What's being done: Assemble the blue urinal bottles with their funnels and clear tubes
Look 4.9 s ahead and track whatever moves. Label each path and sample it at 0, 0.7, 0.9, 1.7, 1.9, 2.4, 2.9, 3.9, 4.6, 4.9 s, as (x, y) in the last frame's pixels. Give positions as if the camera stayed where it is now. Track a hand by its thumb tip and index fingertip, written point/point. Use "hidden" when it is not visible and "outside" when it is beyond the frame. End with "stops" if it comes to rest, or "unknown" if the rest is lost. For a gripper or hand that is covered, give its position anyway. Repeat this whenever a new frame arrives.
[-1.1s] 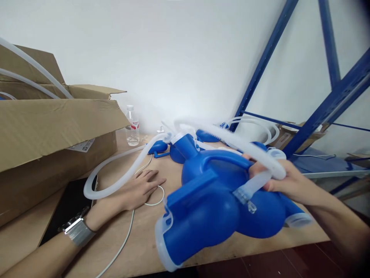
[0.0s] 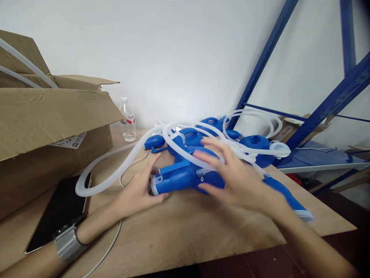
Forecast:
blue urinal bottle: (205, 168) (214, 168) stops
blue funnel with handle: (176, 178) (174, 171) (177, 173) (169, 182) (169, 177) (164, 176) (161, 174) (163, 179) (165, 189) (165, 181)
clear funnel cap with tether: (154, 185) (153, 178) (138, 176) (146, 174) hidden hidden hidden hidden (143, 170) (143, 170)
coiled clear tube with connector: (194, 145) (194, 145) (194, 145) (194, 145) (194, 145) (194, 145) (192, 141) (191, 140) (188, 140) (191, 135)
left hand: (167, 191)/(161, 153) (162, 188)/(160, 167) (150, 174)/(152, 166) (154, 174)/(157, 163) (154, 181)/(162, 166) (160, 187)/(162, 170) (157, 184)/(157, 168) (159, 194)/(162, 175) (157, 204)/(162, 189) (152, 190)/(162, 175)
right hand: (200, 186)/(188, 157) (178, 168)/(163, 165) (180, 169)/(165, 170) (176, 179)/(160, 180) (175, 175)/(168, 175) (194, 177)/(196, 191) (189, 167)/(185, 179) (193, 164)/(195, 177) (204, 150)/(201, 156) (203, 141)/(201, 149)

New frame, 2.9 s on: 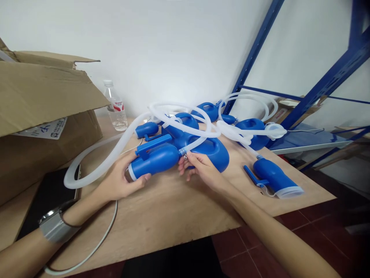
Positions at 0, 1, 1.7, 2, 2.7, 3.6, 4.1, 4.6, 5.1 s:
blue funnel with handle: (154, 161) (156, 166) (160, 175) (159, 168) (155, 161) (167, 180) stops
coiled clear tube with connector: (185, 124) (185, 123) (181, 124) (184, 118) (187, 110) (182, 108) (181, 113) (180, 101) (180, 87)
long clear corrugated tube: (96, 174) (96, 174) (96, 174) (96, 174) (96, 174) (73, 140) (62, 121) (90, 125) (125, 131)
left hand: (151, 171)/(150, 155) (153, 181)/(156, 162) (152, 190)/(156, 175) (146, 177)/(156, 162) (155, 168)/(153, 152) (172, 130)/(177, 114) (168, 124)/(178, 119) unknown
right hand: (183, 152)/(180, 164) (188, 149)/(190, 162) (199, 133)/(196, 141) (198, 124)/(196, 132) (216, 110)/(214, 114) (196, 116)/(197, 103) (190, 127)/(195, 110) (190, 127)/(196, 110) (189, 127)/(193, 115)

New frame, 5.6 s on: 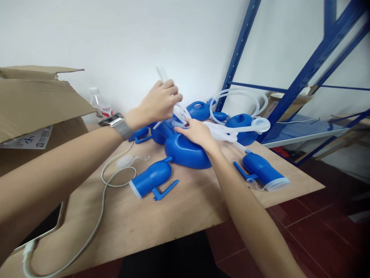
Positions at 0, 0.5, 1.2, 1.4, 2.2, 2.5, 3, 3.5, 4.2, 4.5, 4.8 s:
blue urinal bottle: (188, 149) (188, 148) (190, 152) (190, 152) (191, 154) (195, 160) (196, 170) (200, 178) (193, 174) stops
coiled clear tube with connector: (173, 100) (162, 112) (170, 121) (171, 119) (170, 123) stops
white bottle neck ring: hidden hidden hidden hidden hidden hidden (139, 160) (150, 145) (160, 151) stops
left hand: (173, 103)/(178, 103) (154, 137)/(154, 127) (162, 133)/(152, 130) (161, 134)/(152, 132) (154, 136)/(137, 137) (146, 155)/(135, 160) (149, 161)/(144, 164) (155, 151)/(165, 141) (167, 166)/(168, 143) (168, 165)/(166, 142) (171, 166)/(169, 147)
right hand: (175, 126)/(181, 117) (175, 127)/(180, 118) (176, 131)/(175, 130) (175, 132)/(175, 133) (175, 134)/(175, 135) (179, 138)/(177, 139) (182, 158)/(179, 146) (186, 167)/(181, 151) (180, 164)/(178, 150) stops

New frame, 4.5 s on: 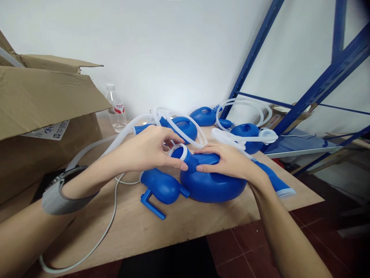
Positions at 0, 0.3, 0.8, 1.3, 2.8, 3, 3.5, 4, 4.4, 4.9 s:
blue urinal bottle: (212, 179) (212, 179) (212, 179) (212, 179) (211, 178) (211, 177) (211, 180) (197, 174) (197, 173) (203, 158)
clear funnel cap with tether: hidden hidden hidden hidden (142, 159) (144, 162) (142, 160) (143, 138) (159, 145) (141, 153)
white bottle neck ring: (179, 153) (180, 155) (180, 157) hidden (180, 155) (181, 155) (177, 148) (163, 147) (164, 148) (169, 132)
left hand: (188, 168)/(183, 146) (191, 169)/(186, 151) (181, 166)/(184, 159) unknown
right hand: (195, 168)/(191, 153) (195, 168)/(190, 152) (194, 167)/(188, 152) (192, 167)/(185, 153) (193, 164)/(192, 152) (192, 165)/(191, 152) (189, 158)/(192, 150) (175, 157)/(180, 147) (185, 158)/(179, 144) (179, 163)/(180, 152)

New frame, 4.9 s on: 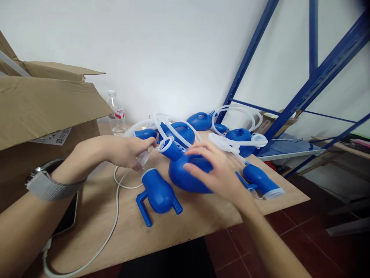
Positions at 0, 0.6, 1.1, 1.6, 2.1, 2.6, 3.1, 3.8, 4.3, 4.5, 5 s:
blue funnel with handle: (158, 192) (172, 165) (189, 142) (180, 147) (164, 162) (164, 172) (155, 183) (152, 179) (161, 173) (161, 175) (160, 180)
clear funnel cap with tether: (143, 158) (142, 131) (169, 137) (162, 135) (140, 159) (144, 172) (135, 188) (138, 190) (147, 177) (146, 180) (147, 186)
left hand: (142, 171)/(155, 147) (141, 143)/(153, 119) (178, 154)/(183, 121) (167, 150)/(164, 125) (150, 169)/(148, 146) (154, 181)/(157, 151) (158, 163)/(153, 159) (151, 164)/(157, 165) (158, 151)/(154, 166) (160, 156)/(147, 170) (161, 169)/(153, 175)
right hand: (180, 166)/(180, 156) (183, 163)/(177, 146) (215, 126)/(188, 132) (197, 156)/(176, 134) (169, 158)/(161, 152) (168, 158)/(159, 164) (161, 166)/(154, 175) (153, 173)/(147, 165) (159, 166)/(155, 162) (160, 164)/(155, 165) (160, 162)/(156, 167)

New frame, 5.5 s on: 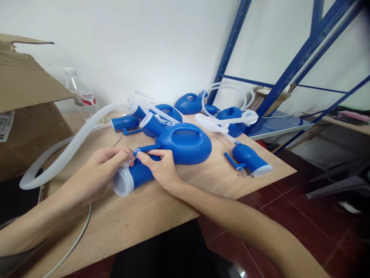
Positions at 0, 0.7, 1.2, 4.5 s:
blue funnel with handle: (139, 172) (139, 173) (140, 174) (121, 156)
coiled clear tube with connector: (155, 109) (155, 109) (155, 109) (152, 97)
left hand: (134, 154)/(131, 165) (135, 157)/(129, 165) (134, 156)/(129, 165) (118, 144)/(119, 136)
right hand: (135, 152)/(134, 158) (134, 152)/(136, 159) (135, 154)/(138, 163) (162, 88)/(159, 90)

